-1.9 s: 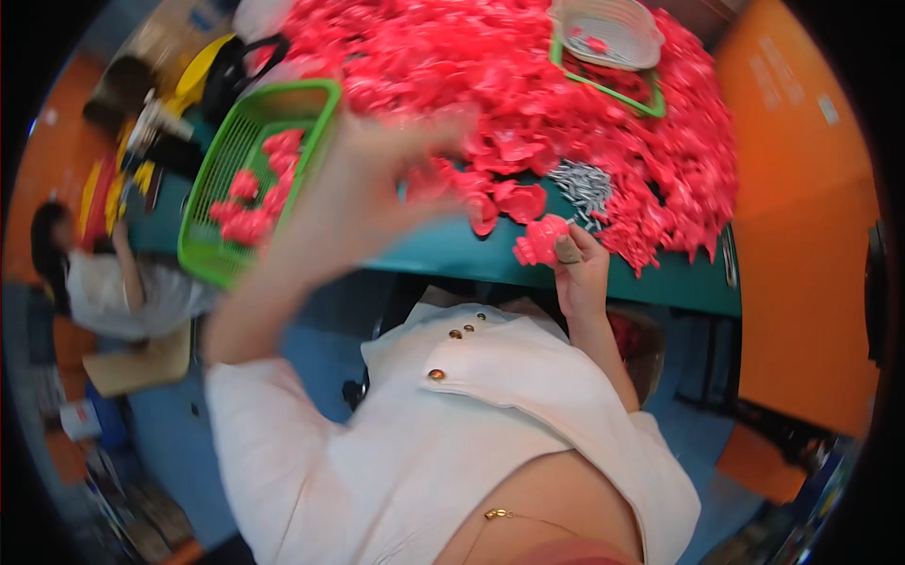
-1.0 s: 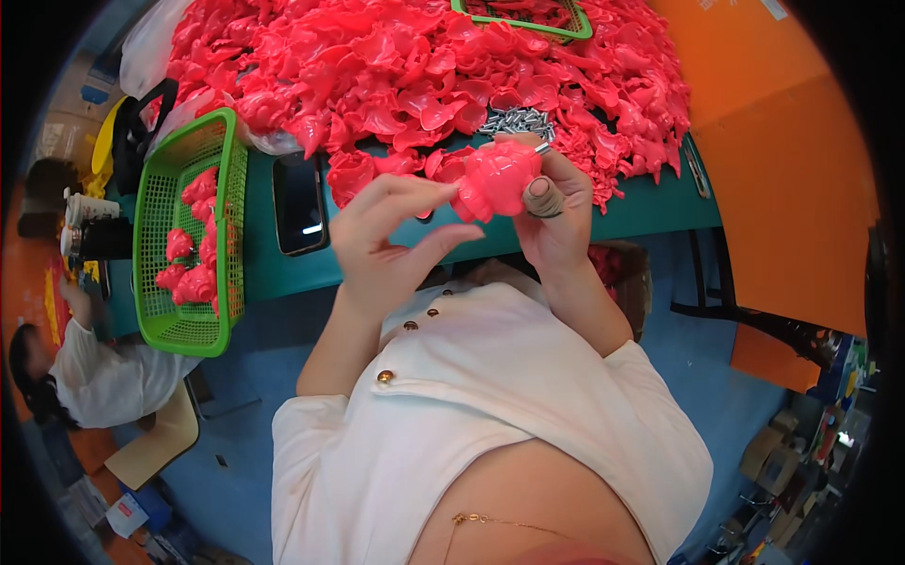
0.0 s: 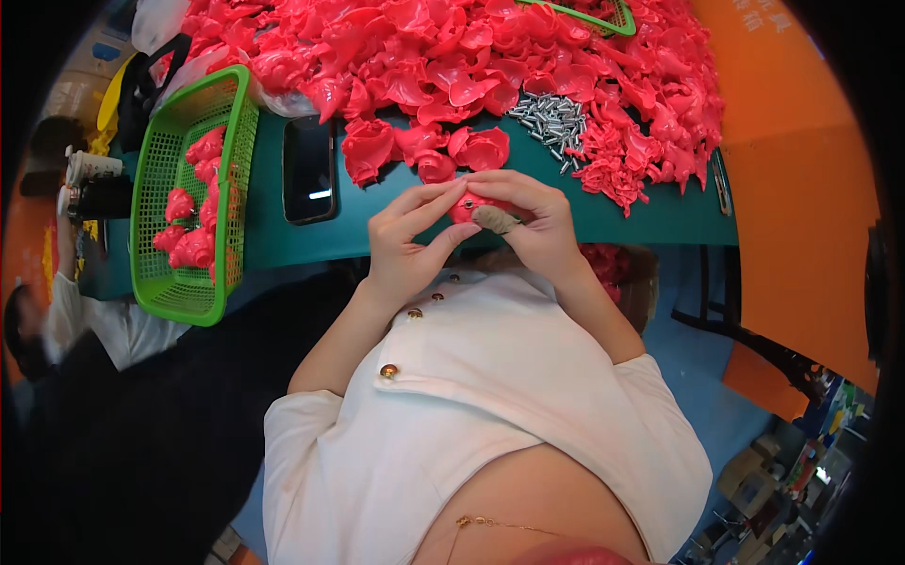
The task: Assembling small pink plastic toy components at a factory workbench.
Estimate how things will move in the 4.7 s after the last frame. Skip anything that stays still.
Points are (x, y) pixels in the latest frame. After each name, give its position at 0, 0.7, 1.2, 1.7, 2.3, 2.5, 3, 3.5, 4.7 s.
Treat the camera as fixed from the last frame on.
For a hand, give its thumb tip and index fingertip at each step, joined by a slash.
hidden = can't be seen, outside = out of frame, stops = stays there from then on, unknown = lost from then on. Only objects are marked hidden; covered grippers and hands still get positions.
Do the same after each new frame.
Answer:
pink plastic toy figure: (478, 208) (478, 215) (484, 212) (502, 182) (166, 173) (201, 171) stops
pink toy shell half: (368, 148) (368, 148) (368, 148) (368, 148) (368, 148) (368, 148) (343, 129) (493, 215) (504, 225)
left hand: (472, 230)/(467, 184) (466, 233)/(468, 197) (465, 231)/(464, 196) (480, 221)/(463, 180) (173, 186)/(150, 187) (181, 194)/(155, 196) (348, 129)/(344, 119) (492, 202)/(508, 193) (498, 202)/(513, 201)
right hand: (477, 217)/(473, 187) (466, 228)/(468, 197) (482, 214)/(478, 187) (544, 182)/(524, 160) (492, 182)/(498, 147) (458, 196)/(459, 175) (525, 165)/(533, 158) (537, 139)/(541, 129) (510, 181)/(499, 173)

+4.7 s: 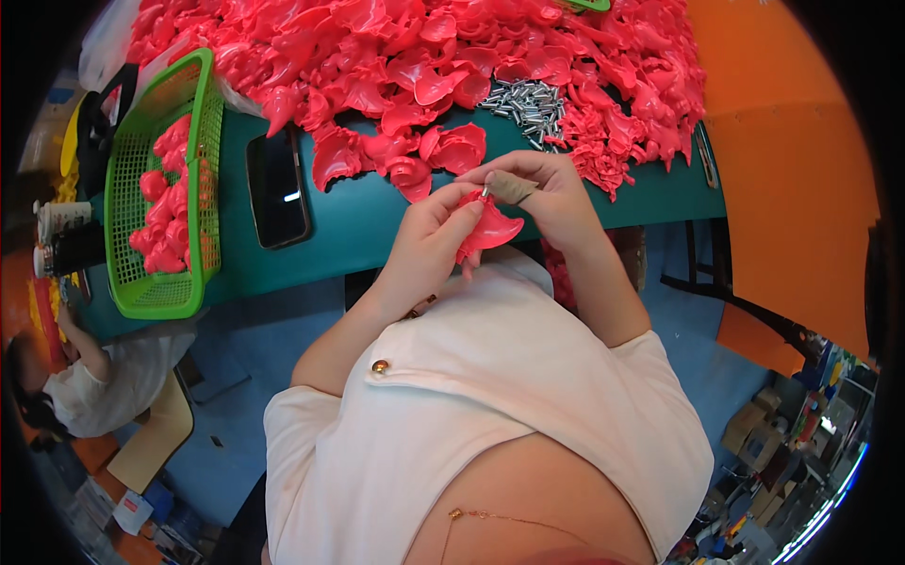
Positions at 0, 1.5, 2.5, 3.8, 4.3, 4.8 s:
pink toy shell half: (488, 226) (467, 189) (457, 214) (399, 174) (446, 172) (444, 166)
small metal spring: (485, 191) (460, 153) (447, 176) (364, 147) (433, 138) (428, 138)
round pink plastic cap: hidden hidden hidden (496, 122) (469, 163) (460, 172)
left hand: (479, 204)/(494, 200) (471, 176)/(480, 159) (458, 187)/(467, 186) (361, 147)/(392, 141) (403, 145)/(444, 130) (407, 150)/(441, 132)
right hand: (491, 181)/(478, 172) (497, 172)/(489, 151) (480, 200)/(479, 191) (499, 116)/(503, 108) (491, 185)/(491, 147) (466, 196)/(471, 148)

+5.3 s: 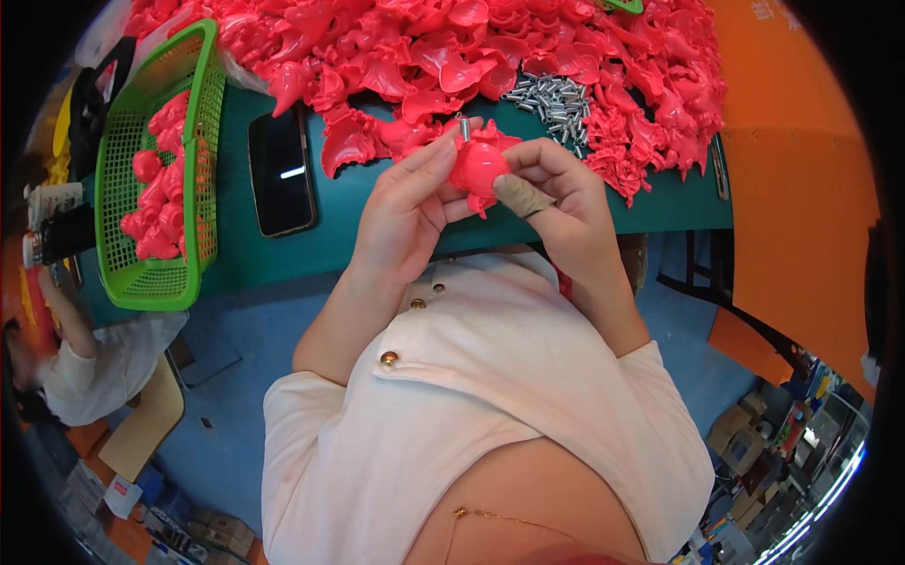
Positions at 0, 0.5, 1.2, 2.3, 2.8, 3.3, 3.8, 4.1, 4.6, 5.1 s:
pink toy shell half: (474, 162) (484, 163) (518, 163) (494, 158) (479, 157) (459, 158) (463, 162) (492, 151) (509, 148) (519, 149)
small metal spring: (465, 130) (473, 136) (505, 140) (477, 121) (456, 121) (435, 122) (434, 127) (463, 114) (480, 109) (493, 109)
pink toy shell half: hidden hidden hidden hidden (641, 95) (530, 149) (557, 136) (574, 142) (578, 141) (572, 150)
left hand: (440, 142)/(472, 128) (445, 147)/(480, 135) (495, 165)/(506, 137) (453, 141)/(490, 146) (437, 142)/(479, 144) (405, 142)/(454, 143) (413, 149)/(454, 147) (451, 146)/(481, 145) (471, 136)/(497, 133) (487, 136)/(510, 131)
right hand: (496, 188)/(495, 168) (490, 194)/(494, 166) (505, 200)/(513, 192) (639, 79)/(642, 72) (652, 90)/(643, 85) (529, 158)/(533, 119) (537, 169)/(570, 110) (592, 199)/(586, 99) (589, 218)/(585, 103) (564, 225)/(584, 113)

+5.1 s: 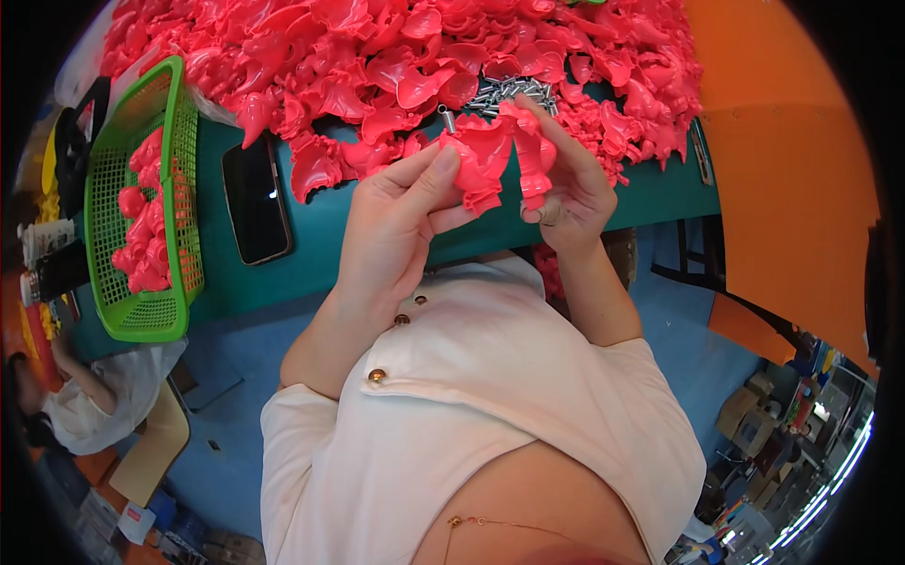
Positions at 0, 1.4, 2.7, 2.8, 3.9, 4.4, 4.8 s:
pink toy shell half: (478, 160) (480, 172) (475, 207) (475, 207) (479, 223) (491, 229) (484, 232)
small metal spring: (448, 121) (486, 134) (487, 169) (487, 169) (490, 175) (512, 184) (500, 183)
pink toy shell half: (530, 155) (505, 180) (498, 212) (499, 212) (506, 229) (522, 233) (516, 235)
left hand: (443, 150)/(469, 141) (495, 196)/(480, 134) (506, 254)/(486, 170) (505, 252)/(484, 170) (499, 241)/(492, 180) (508, 254)/(496, 182) (501, 258)/(486, 186)
right hand: (528, 233)/(541, 115) (512, 214)/(519, 156) (499, 255)/(507, 205) (499, 253)/(505, 203) (494, 291)/(519, 191) (511, 273)/(538, 211) (511, 278)/(527, 211)

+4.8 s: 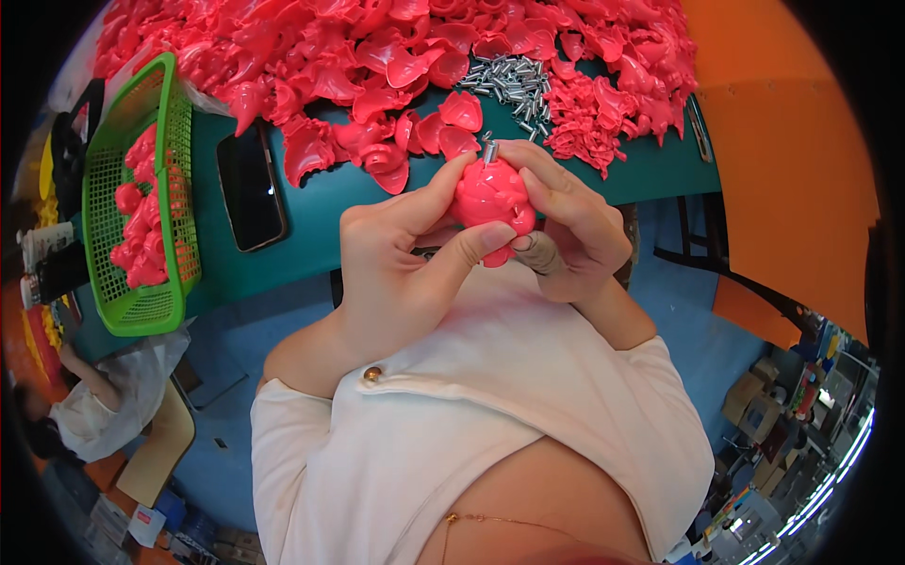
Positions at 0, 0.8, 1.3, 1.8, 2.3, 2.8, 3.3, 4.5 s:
pink toy shell half: (477, 201) (463, 176) (466, 179) (483, 200) (490, 207) (459, 189) (464, 213) (208, 160)
small metal spring: (491, 151) (470, 127) (469, 126) (498, 153) (504, 164) (465, 148) (470, 207) hidden
pink toy shell half: (509, 203) (490, 180) (493, 184) (518, 205) (525, 213) (485, 192) (481, 209) (229, 157)
left hand: (495, 227)/(476, 156) (477, 195)/(461, 135) (480, 193)/(471, 136) (499, 229)/(475, 150) (505, 244)/(478, 155) (499, 225)/(467, 147) (464, 235)/(465, 179) (233, 204)/(197, 199)
right hand: (506, 247)/(519, 177) (480, 241)/(500, 143) (485, 242)/(503, 147) (514, 249)/(533, 177) (525, 261)/(538, 186) (505, 229)/(507, 172) (465, 229)/(469, 188) (527, 140)/(473, 104)

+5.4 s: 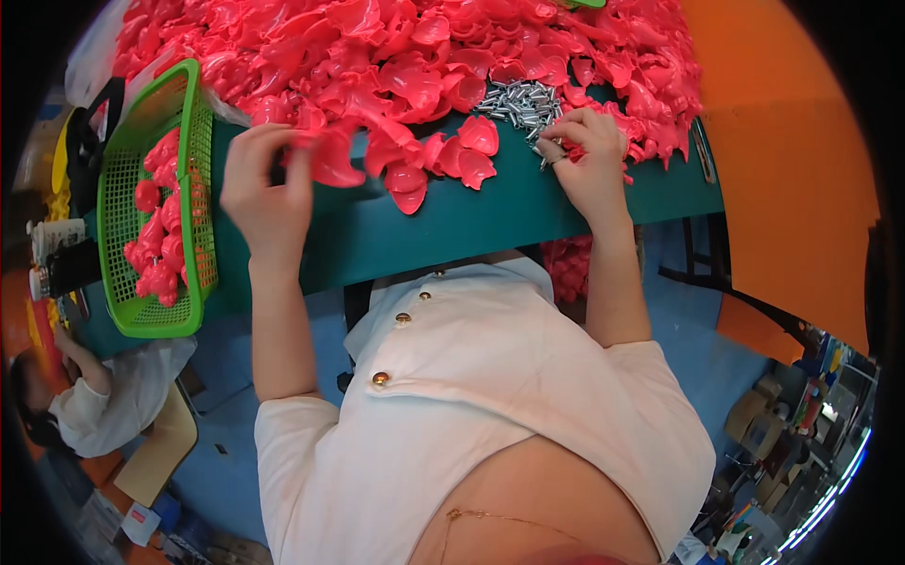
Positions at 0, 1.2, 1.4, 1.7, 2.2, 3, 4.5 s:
pink toy shell half: (330, 157) (346, 167) stops
pink toy shell half: hidden (275, 118) (465, 185) (477, 223) (489, 245) (479, 235) (455, 189)
small metal spring: hidden hidden (512, 142) (491, 192) (488, 209) (467, 194) (451, 158)
round pink plastic cap: (478, 136) (478, 136) (478, 136) (478, 136) (478, 136) (478, 136) (473, 185)
left hand: (308, 143)/(299, 135) (285, 121)/(264, 101) (453, 183)/(449, 144) (481, 214)/(494, 198) (495, 233)/(509, 221) (461, 213)/(489, 209) (427, 162)/(461, 147)
right hand: (550, 137)/(557, 129) (493, 126)/(495, 116) (529, 134)/(522, 127) (496, 176)/(494, 170) (491, 200)/(492, 197) (518, 112)/(524, 103) (471, 210)/(463, 186)

